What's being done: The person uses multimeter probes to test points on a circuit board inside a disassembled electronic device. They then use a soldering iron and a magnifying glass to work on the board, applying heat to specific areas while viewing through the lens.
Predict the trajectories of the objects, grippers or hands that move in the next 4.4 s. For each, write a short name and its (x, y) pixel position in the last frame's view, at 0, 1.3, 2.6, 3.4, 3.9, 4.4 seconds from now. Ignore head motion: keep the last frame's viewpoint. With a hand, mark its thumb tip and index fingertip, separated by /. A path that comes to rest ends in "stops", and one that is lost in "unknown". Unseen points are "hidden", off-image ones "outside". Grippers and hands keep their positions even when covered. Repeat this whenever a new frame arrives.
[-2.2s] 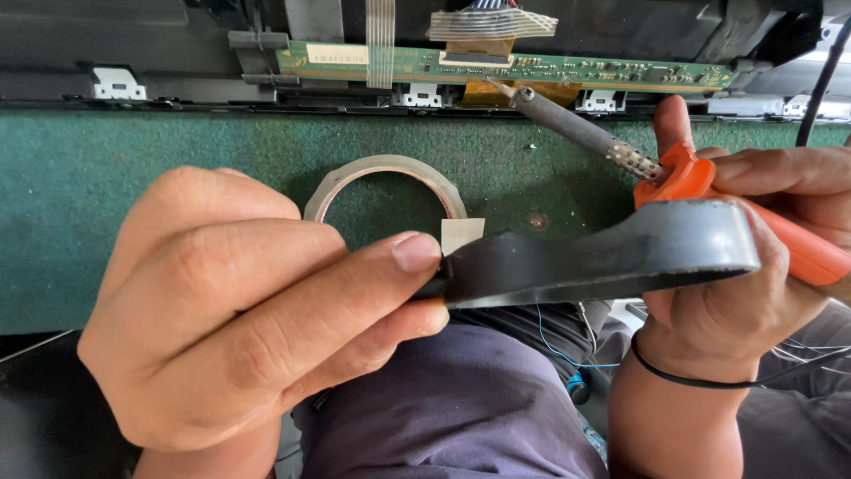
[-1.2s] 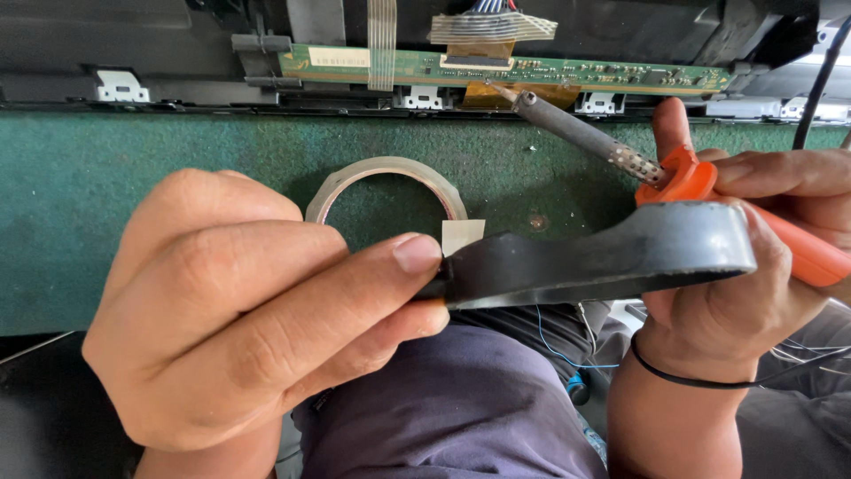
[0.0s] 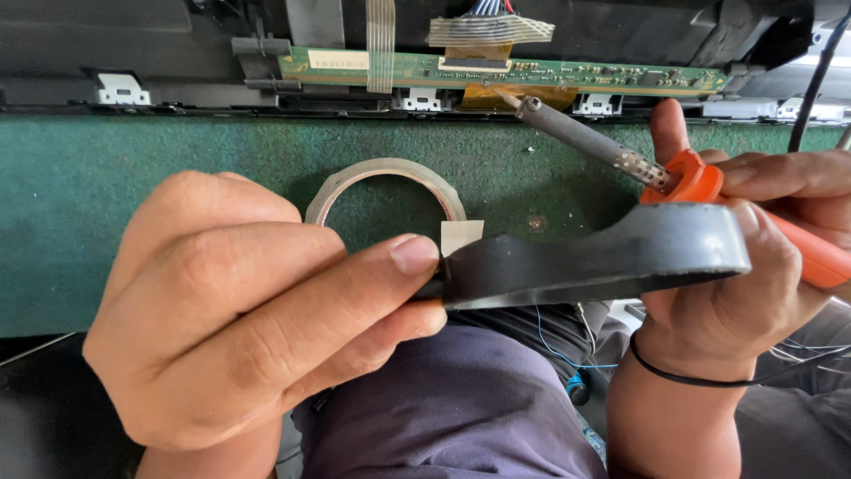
orange soldering iron: (686, 184) (742, 355) (622, 378) (676, 376) (680, 381) (718, 365)
left hand: (429, 300)/(408, 255) (64, 97)/outside (332, 315)/(391, 252) (475, 320)/(476, 267) (504, 375)/(570, 349) unknown
right hand: (746, 206)/(743, 192) (794, 408)/(789, 370) (612, 419)/(633, 425) (686, 423)/(724, 400) (684, 423)/(726, 407) (756, 411)/(768, 381)

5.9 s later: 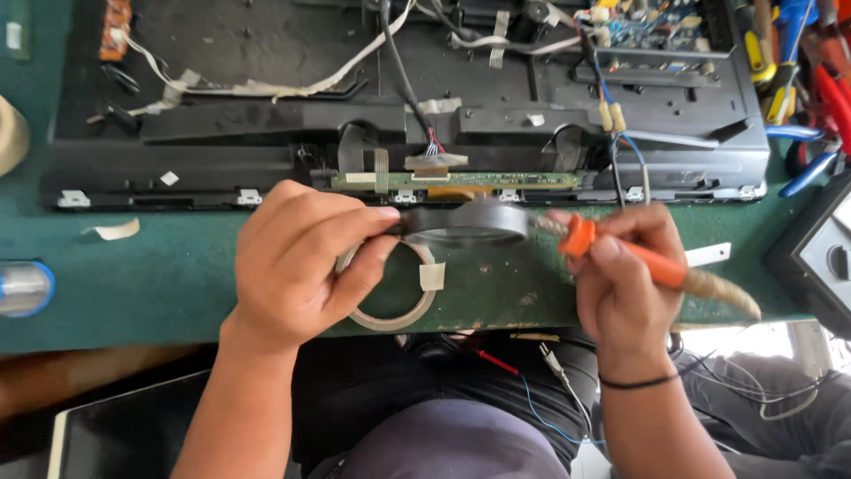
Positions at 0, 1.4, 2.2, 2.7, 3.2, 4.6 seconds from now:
black magnifying glass: (463, 222) (446, 207) stops
left hand: (384, 233)/(383, 213) (390, 247)/(394, 232) stops
right hand: (604, 243)/(611, 239) (598, 240)/(605, 231) (586, 238)/(598, 230) (580, 239)/(591, 229) stops

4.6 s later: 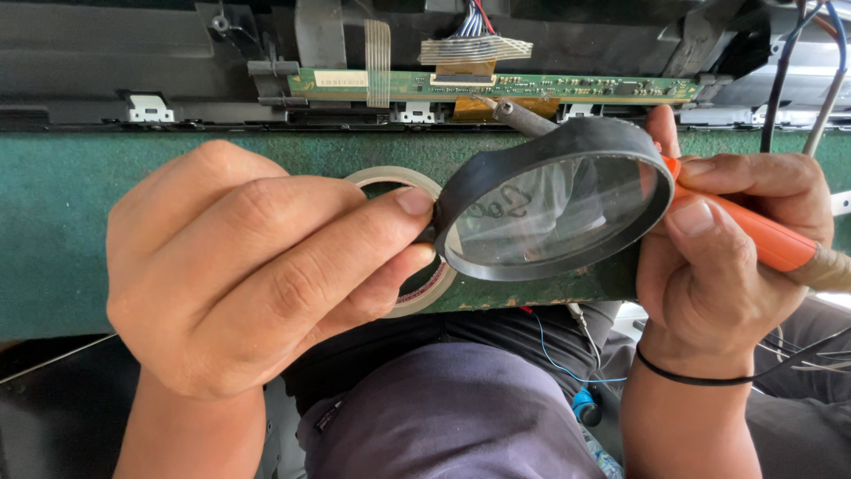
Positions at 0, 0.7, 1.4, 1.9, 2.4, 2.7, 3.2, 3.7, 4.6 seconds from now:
black magnifying glass: (552, 201) (552, 201) (551, 200) (551, 201) (549, 201) (549, 200) (422, 70) outside hidden
orange soldering iron: (683, 188) (683, 188) (679, 187) (676, 184) (677, 194) (675, 200) (735, 294) (755, 396) (646, 423)
left hand: (408, 245)/(413, 207) (408, 244)/(413, 208) (408, 243)/(413, 209) (408, 240)/(412, 207) (407, 242)/(411, 208) (406, 240)/(410, 206) (269, 186)/(279, 143) (223, 142)/(262, 121) (431, 322)/(343, 311)
right hand: (691, 202)/(706, 187) (693, 202)/(704, 184) (692, 201)/(707, 186) (694, 201)/(709, 188) (707, 209)/(720, 195) (708, 215)/(724, 200) (787, 333)/(822, 321) (758, 467)/(795, 427) (634, 456)/(677, 447)

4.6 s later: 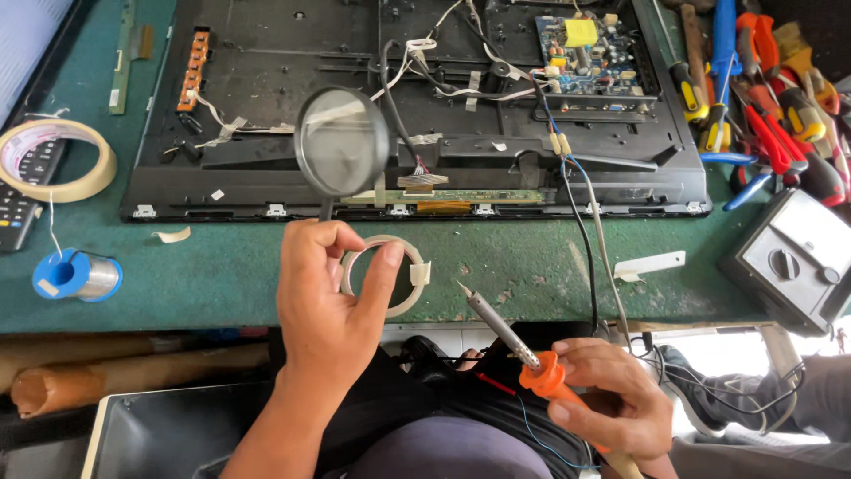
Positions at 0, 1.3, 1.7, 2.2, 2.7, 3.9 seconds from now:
black magnifying glass: (340, 144) (448, 200) (445, 213) (449, 219) stops
orange soldering iron: (547, 378) (559, 232) (538, 238) (540, 238) (532, 238) (527, 236)
left hand: (392, 249)/(360, 250) (379, 220)/(380, 210) (383, 230)/(388, 221) (389, 234)/(390, 231) (387, 237)/(391, 229) (389, 240)/(384, 228)
right hand: (547, 409)/(564, 387) (575, 240)/(582, 237) (552, 240)/(558, 238) (551, 241)/(557, 236) (550, 245)/(555, 238) (546, 240)/(547, 235)

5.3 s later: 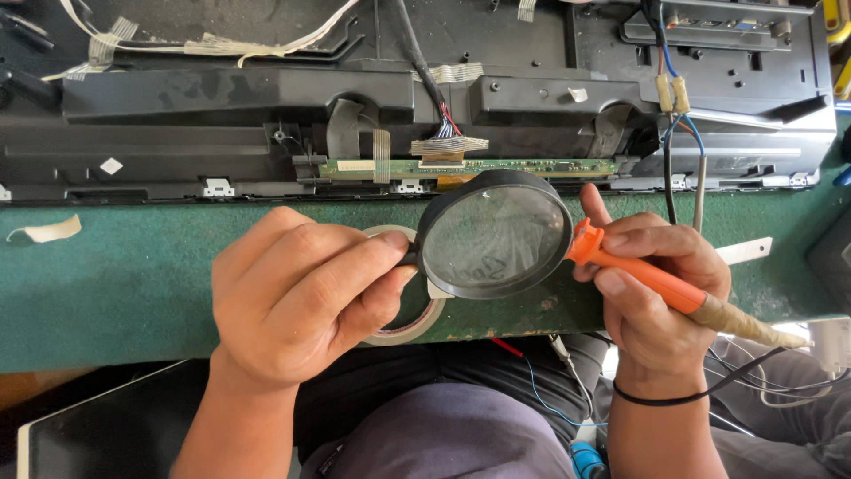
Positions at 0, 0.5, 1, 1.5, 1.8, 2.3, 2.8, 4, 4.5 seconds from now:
black magnifying glass: (492, 236) (486, 225) (371, 49) (229, 17) (428, 105) (499, 216) (493, 235) stops
orange soldering iron: (592, 245) (595, 247) (620, 282) (611, 287) (626, 262) (603, 248) (595, 238) (588, 237) (587, 236)
left hand: (399, 270)/(391, 248) (392, 252)/(378, 231) (365, 216)/(418, 185) (336, 206)/(364, 142) (346, 217)/(360, 201) (386, 246)/(399, 225) (376, 254)/(391, 240) stops
right hand: (608, 276)/(618, 255) (617, 280)/(629, 258) (644, 319)/(653, 298) (625, 325)/(643, 307) (647, 299)/(658, 275) (629, 266)/(632, 248) (620, 258)/(623, 242) (612, 257)/(617, 240) (610, 257)/(616, 238)

